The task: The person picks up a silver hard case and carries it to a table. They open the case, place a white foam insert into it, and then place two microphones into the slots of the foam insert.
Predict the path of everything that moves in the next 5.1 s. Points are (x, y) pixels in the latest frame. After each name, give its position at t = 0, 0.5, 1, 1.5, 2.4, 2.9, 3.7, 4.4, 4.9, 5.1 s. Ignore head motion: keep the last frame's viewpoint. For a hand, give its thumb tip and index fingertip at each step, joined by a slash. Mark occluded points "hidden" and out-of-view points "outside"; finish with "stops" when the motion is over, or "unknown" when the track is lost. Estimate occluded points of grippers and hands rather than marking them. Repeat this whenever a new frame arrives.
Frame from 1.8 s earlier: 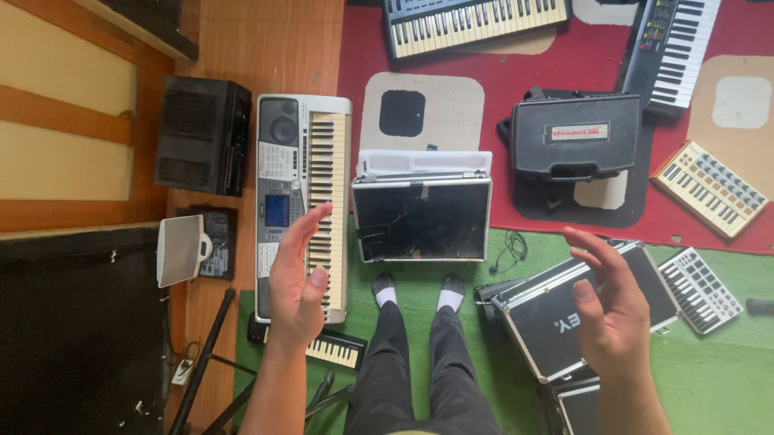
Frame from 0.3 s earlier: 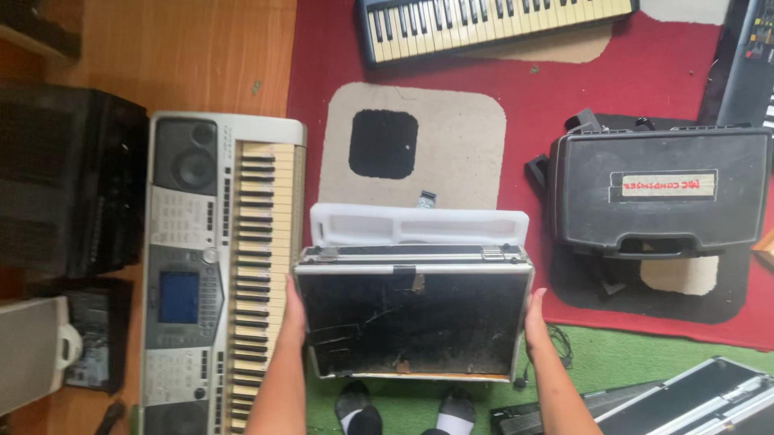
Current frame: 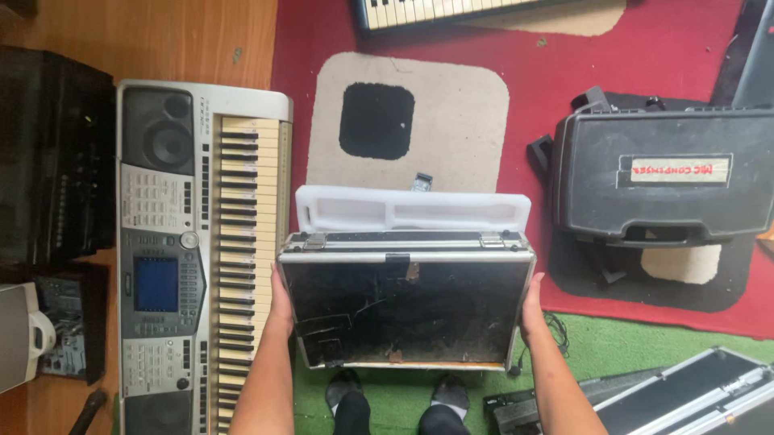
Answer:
black hard case with silver trim: (406, 306) (409, 311) outside outside hidden outside outside outside hidden hidden
left hand: (272, 266)/(304, 261) (265, 261)/(294, 260) (132, 407)/(229, 376) outside unknown
right hand: (543, 272)/(510, 266) (552, 271)/(519, 264) outside/(647, 428) outside unknown

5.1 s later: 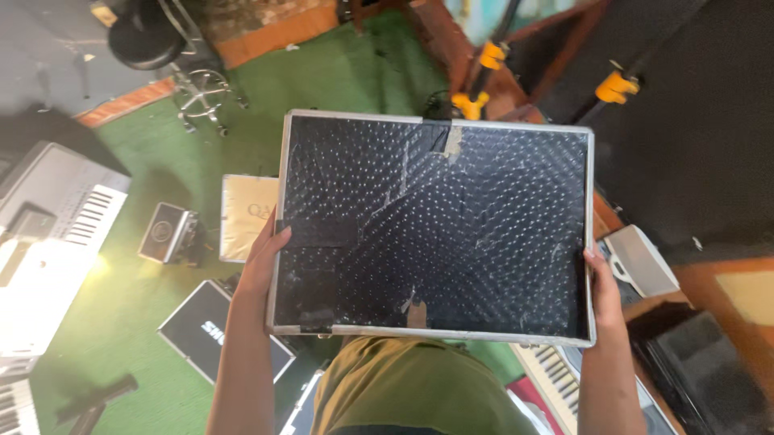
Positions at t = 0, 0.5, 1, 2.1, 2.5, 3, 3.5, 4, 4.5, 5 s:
black hard case with silver trim: (434, 226) (325, 210) (299, 174) (312, 51) (289, 11) outside outside outside outside outside
left hand: (290, 230)/(286, 197) (187, 235)/(187, 214) (166, 214)/(165, 198) (203, 73)/(197, 66) (185, 21)/(184, 15) outside outside outside outside outside
right hand: (588, 251)/(576, 232) (458, 200)/(454, 186) (420, 147)/(416, 135) (416, 29)/(417, 29) outside outside outside outside outside outside

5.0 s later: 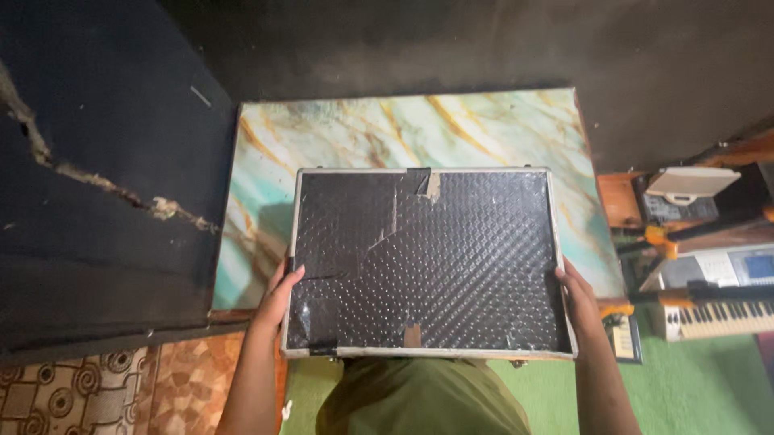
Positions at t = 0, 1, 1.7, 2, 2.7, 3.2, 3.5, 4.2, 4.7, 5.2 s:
black hard case with silver trim: (427, 262) (451, 201) (439, 195) (430, 197) (420, 186) (402, 167) (394, 144) (396, 134) (401, 131) (411, 124)
left hand: (301, 269)/(304, 248) (355, 199)/(353, 196) (343, 241)/(334, 228) (338, 246)/(328, 233) (287, 213)/(283, 203) (249, 109)/(248, 94) (239, 60)/(251, 53) (300, 34)/(259, 9) (336, 59)/(317, 26) (353, 81)/(351, 59)
right hand: (560, 272)/(552, 254) (557, 202)/(549, 197) (549, 230)/(552, 216) (540, 225)/(543, 212) (569, 194)/(561, 178) (552, 77)/(556, 64) (514, 38)/(524, 18) (489, 16)/outside (465, 44)/(487, 5) (450, 83)/(454, 61)

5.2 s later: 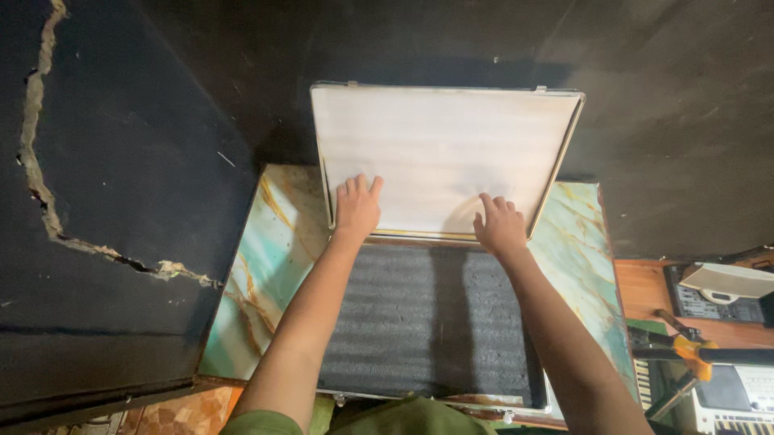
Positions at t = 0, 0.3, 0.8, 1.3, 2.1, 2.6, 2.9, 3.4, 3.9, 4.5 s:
black hard case with silver trim: (433, 245) (439, 254) (456, 257) (459, 248) (441, 253) stops
left hand: (377, 205)/(379, 184) (398, 186)/(415, 157) (385, 217)/(381, 186) (395, 242)/(386, 211) (409, 310)/(402, 272) (420, 336)/(425, 292) (469, 367)/(477, 318) outside outside outside
right hand: (479, 217)/(484, 195) (480, 194)/(484, 159) (531, 222)/(542, 210) (519, 248)/(526, 222) (553, 320)/(562, 289) (593, 400)/(613, 369) outside outside outside outside

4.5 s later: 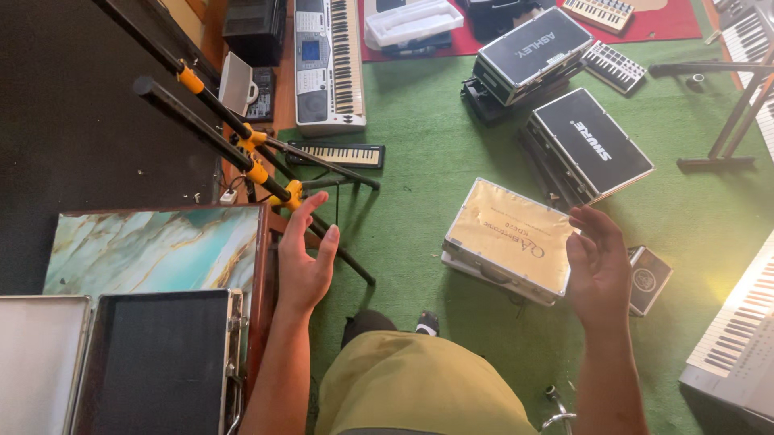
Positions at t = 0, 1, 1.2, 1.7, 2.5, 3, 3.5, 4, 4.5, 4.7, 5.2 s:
left hand: (333, 229)/(321, 195) (341, 80)/(334, 55) (336, 52)/(332, 30) outside outside outside outside outside outside outside outside
right hand: (572, 240)/(584, 210) (548, 106)/(564, 79) (537, 74)/(551, 49) outside outside outside outside outside outside outside outside

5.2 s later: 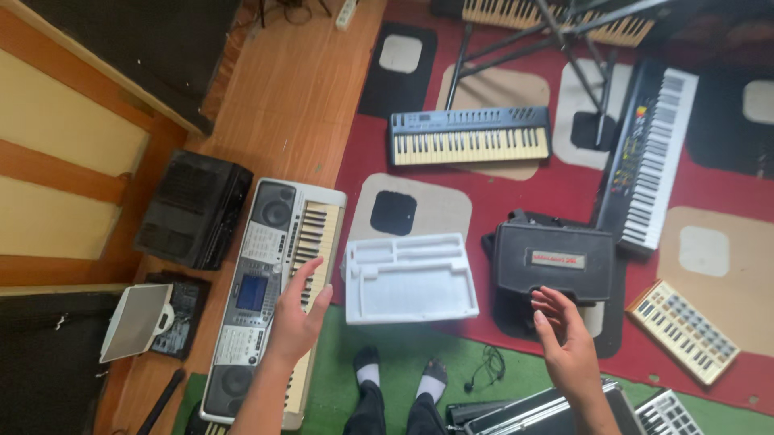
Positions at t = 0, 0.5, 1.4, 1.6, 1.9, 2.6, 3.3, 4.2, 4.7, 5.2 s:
white molded foam insert: (410, 279) (410, 279) (406, 256) (401, 256) (392, 250) (408, 262) (412, 280) (325, 233) (220, 263) outside
left hand: (327, 290)/(319, 262) (327, 277)/(317, 269) (349, 270)/(335, 261) (344, 270)/(337, 262) (323, 280)/(317, 270) (283, 292)/(267, 263) (242, 346)/(225, 306) (164, 354)/(144, 321) outside/(64, 426) outside
right hand: (538, 317)/(543, 291) (479, 281)/(482, 271) (445, 264)/(457, 264) (446, 260)/(457, 260) (459, 265)/(462, 262) (521, 307)/(531, 286) (596, 327)/(593, 306) (527, 230)/(515, 219) (418, 184)/(399, 178) (228, 251)/(215, 254)

